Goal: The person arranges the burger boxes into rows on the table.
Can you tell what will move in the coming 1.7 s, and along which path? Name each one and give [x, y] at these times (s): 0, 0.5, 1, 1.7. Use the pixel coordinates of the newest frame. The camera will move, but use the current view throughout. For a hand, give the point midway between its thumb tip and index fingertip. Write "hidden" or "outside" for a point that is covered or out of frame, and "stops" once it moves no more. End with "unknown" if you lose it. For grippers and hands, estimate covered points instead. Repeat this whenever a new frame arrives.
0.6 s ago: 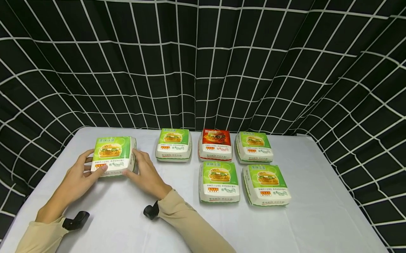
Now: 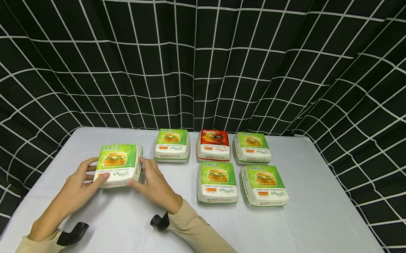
green and white burger box: [119, 165] [129, 174] [145, 180] hidden
left hand: [107, 166] [119, 172] [136, 179] unknown
right hand: [137, 169] [148, 178] [162, 186] unknown

